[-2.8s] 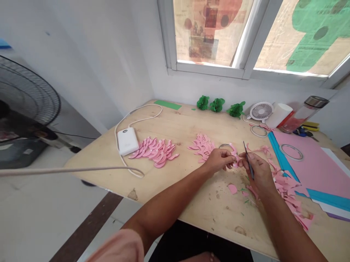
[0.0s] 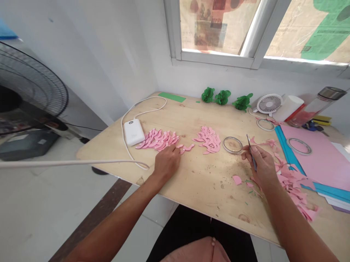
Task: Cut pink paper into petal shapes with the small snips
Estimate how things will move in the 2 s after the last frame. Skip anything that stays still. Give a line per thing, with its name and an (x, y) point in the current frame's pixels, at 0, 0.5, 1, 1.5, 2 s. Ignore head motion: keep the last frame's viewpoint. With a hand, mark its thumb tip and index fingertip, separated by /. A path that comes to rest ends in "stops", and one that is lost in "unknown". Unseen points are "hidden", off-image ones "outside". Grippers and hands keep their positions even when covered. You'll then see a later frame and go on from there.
pink paper petal cutout: (186, 149) (184, 143) stops
left hand: (180, 154)/(179, 156) (180, 149)/(178, 149) (199, 150)/(200, 151) (214, 145)/(215, 144) (214, 145)/(215, 143)

